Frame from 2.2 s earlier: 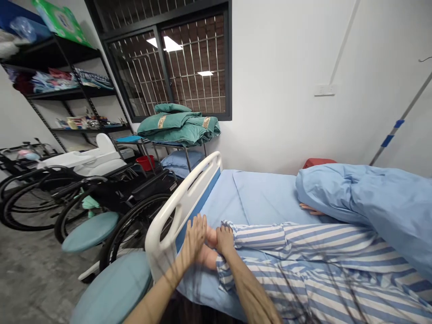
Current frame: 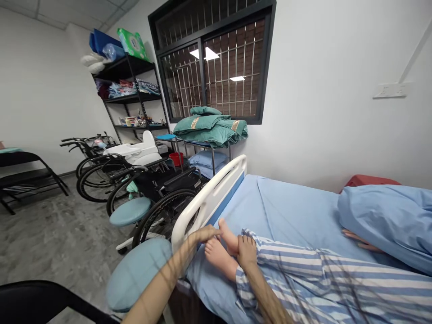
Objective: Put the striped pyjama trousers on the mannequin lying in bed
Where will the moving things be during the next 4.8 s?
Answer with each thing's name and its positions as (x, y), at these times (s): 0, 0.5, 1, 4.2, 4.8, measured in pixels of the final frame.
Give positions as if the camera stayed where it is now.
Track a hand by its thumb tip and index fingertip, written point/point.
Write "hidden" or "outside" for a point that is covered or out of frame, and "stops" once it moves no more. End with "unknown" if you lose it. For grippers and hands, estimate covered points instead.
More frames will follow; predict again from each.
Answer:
blue and white striped pyjama trousers: (331, 288) (331, 288) (331, 288) outside (356, 297)

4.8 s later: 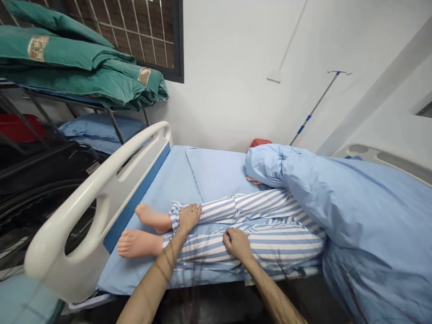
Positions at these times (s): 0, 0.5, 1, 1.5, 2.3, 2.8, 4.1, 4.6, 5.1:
blue and white striped pyjama trousers: (251, 230) (246, 228) (244, 222) (247, 226) (250, 229) (248, 229) stops
left hand: (200, 209)/(198, 211) (194, 209)/(198, 207) (197, 203)/(203, 206) (201, 198)/(204, 204) (210, 196)/(211, 201) unknown
right hand: (228, 237)/(227, 240) (195, 202)/(196, 210) (200, 196)/(203, 204) (209, 195)/(212, 204) (221, 192)/(225, 200) (224, 190)/(225, 196) (241, 190)/(244, 197) (246, 185)/(248, 192) (252, 188)/(255, 195)

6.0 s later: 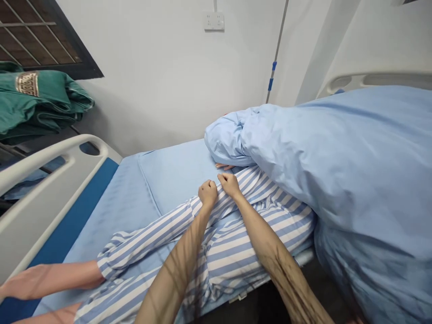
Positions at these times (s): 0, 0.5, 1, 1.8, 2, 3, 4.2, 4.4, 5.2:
blue and white striped pyjama trousers: (209, 232) (209, 236) (208, 235) (218, 229) (221, 231) (210, 236) (211, 231) stops
left hand: (210, 183)/(215, 189) (220, 176)/(225, 184) (224, 175)/(225, 183) (227, 170)/(227, 179) (171, 184)/(168, 194) (123, 223)/(123, 234) (148, 210)/(150, 221) unknown
right hand: (219, 174)/(226, 183) (222, 171)/(226, 181) (229, 169)/(232, 178) (235, 164)/(235, 174) (233, 167)/(233, 175) (125, 227)/(129, 240) unknown

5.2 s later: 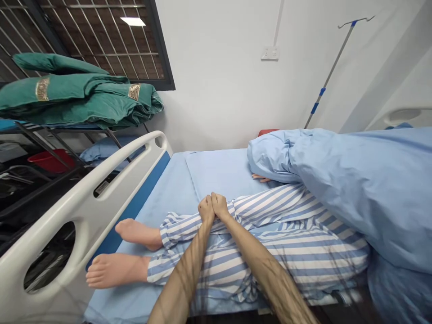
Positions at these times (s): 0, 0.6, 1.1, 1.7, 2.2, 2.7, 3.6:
left hand: (209, 196)/(212, 205) (217, 192)/(220, 200) (222, 194)/(226, 202) (230, 186)/(235, 195) (236, 190)/(239, 200) (249, 186)/(253, 194) (258, 181)/(262, 189)
right hand: (212, 193)/(210, 202) (222, 191)/(218, 200) (221, 191)/(223, 195) (238, 185)/(235, 196) (239, 190)/(240, 197) (252, 181)/(250, 191) (262, 177)/(262, 186)

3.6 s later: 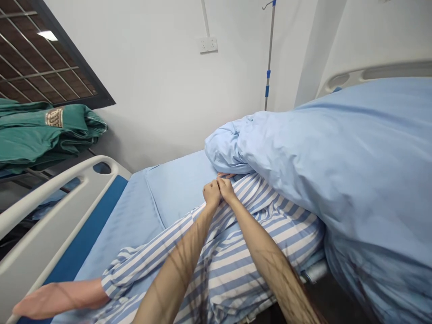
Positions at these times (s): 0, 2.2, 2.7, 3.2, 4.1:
right hand: (217, 177)/(218, 187) (194, 194)/(195, 202) (133, 240)/(136, 252) (133, 243)/(141, 248) (143, 231)/(149, 242)

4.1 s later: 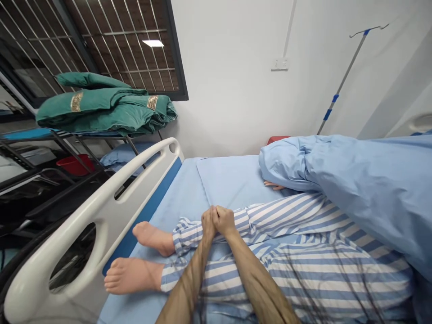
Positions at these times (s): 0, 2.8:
left hand: (216, 209)/(215, 217) (235, 196)/(240, 207)
right hand: (212, 206)/(213, 217) (238, 193)/(238, 203)

